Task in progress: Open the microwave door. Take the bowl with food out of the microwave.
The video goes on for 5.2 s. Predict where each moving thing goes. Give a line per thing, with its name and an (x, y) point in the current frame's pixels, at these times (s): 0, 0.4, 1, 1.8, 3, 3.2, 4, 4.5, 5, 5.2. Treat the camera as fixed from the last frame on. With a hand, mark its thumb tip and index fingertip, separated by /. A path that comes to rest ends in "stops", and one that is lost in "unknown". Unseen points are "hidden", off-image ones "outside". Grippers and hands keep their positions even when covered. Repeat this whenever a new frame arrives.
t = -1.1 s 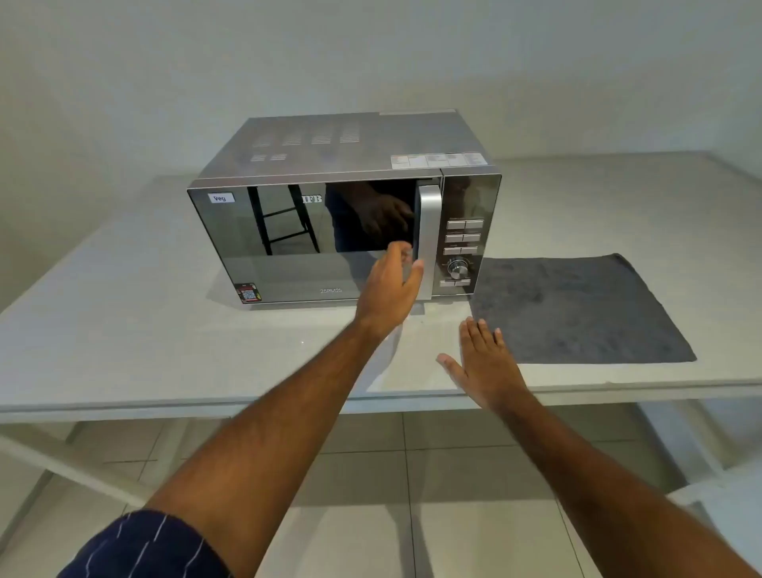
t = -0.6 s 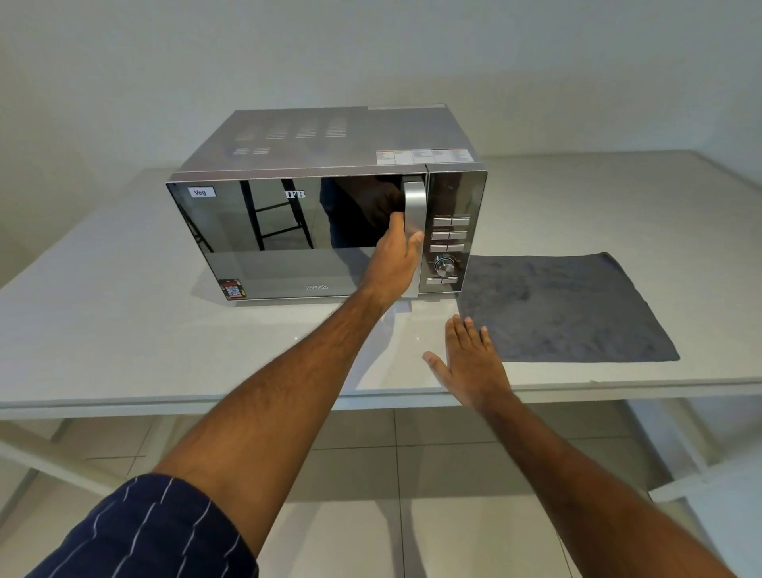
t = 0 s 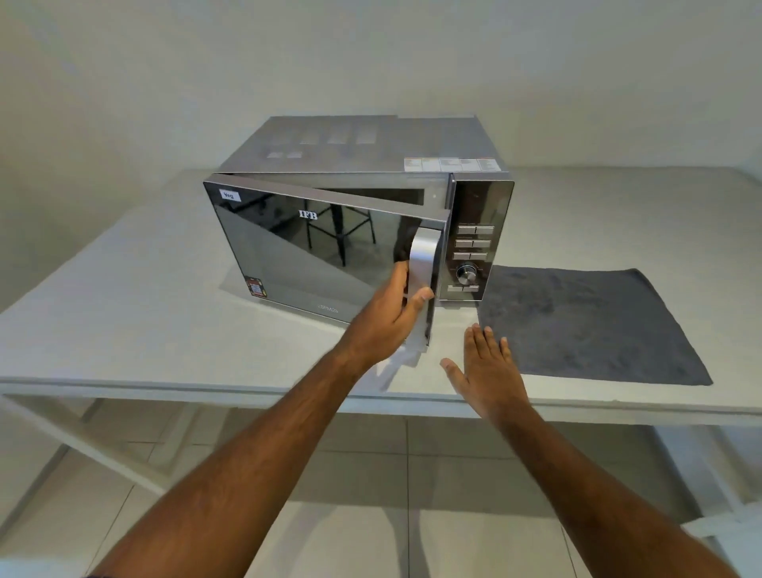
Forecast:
microwave door: (324, 259) (286, 291) (199, 334) (162, 323) stops
glass bowl of orange food: hidden (346, 226) (346, 226) (346, 226) (346, 226) (346, 226) (343, 228) (350, 268) (426, 309) (468, 313)
left hand: (429, 289)/(420, 267) (342, 348)/(341, 330) (108, 416)/(140, 404) (118, 505)/(120, 508) (314, 210)/(315, 218) (314, 207)/(317, 214) (322, 210)/(322, 216) (321, 258)/(325, 267) (398, 295)/(400, 296) (440, 301)/(443, 299)
right hand: (444, 359)/(472, 327) (444, 359)/(471, 328) (445, 364)/(468, 336) (418, 329)/(425, 305) (366, 208)/(362, 220) (364, 203)/(360, 219) (361, 216)/(357, 219) (374, 252)/(370, 253) (455, 296)/(452, 290) (501, 296)/(498, 296)

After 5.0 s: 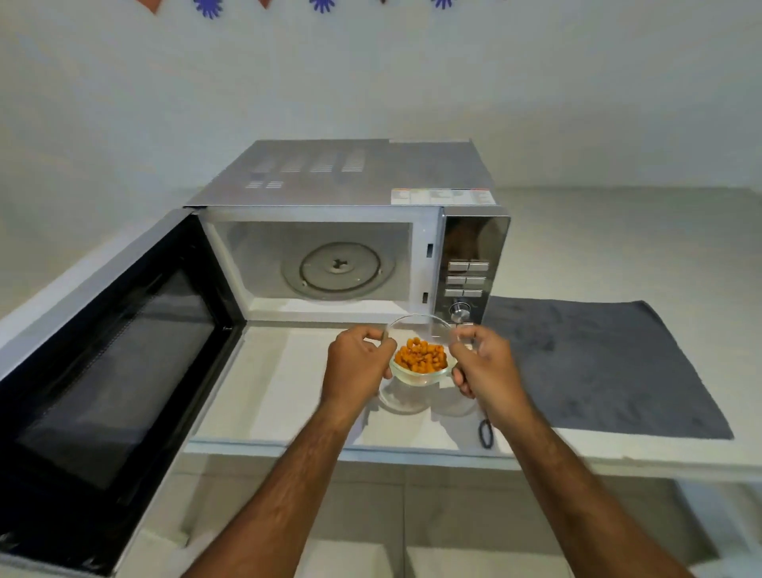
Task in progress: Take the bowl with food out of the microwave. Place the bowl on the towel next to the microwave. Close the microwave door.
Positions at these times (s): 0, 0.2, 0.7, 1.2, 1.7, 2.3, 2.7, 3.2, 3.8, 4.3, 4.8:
microwave door: (119, 375) (119, 375) (119, 375) (119, 375) (119, 375) (119, 375) (138, 380) (201, 380) (283, 331) (320, 293) (325, 281)
glass bowl of orange food: (420, 352) (466, 357) (528, 370) (532, 371) stops
left hand: (388, 339)/(390, 340) (435, 346)/(438, 345) (497, 356)/(501, 353) (480, 361)/(471, 346) (381, 351)/(369, 320) outside outside (45, 439)/(71, 460) (303, 394)/(320, 381) (412, 300)/(411, 294) (427, 263)/(424, 258)
right hand: (451, 340)/(447, 334) (502, 343)/(499, 342) (566, 366)/(564, 361) (572, 368)/(581, 358) (401, 398)/(420, 360) (391, 401)/(413, 368) (392, 402)/(413, 368) (392, 404)/(412, 371) (434, 390)/(424, 420) (412, 358)/(412, 346) (427, 314)/(425, 309)

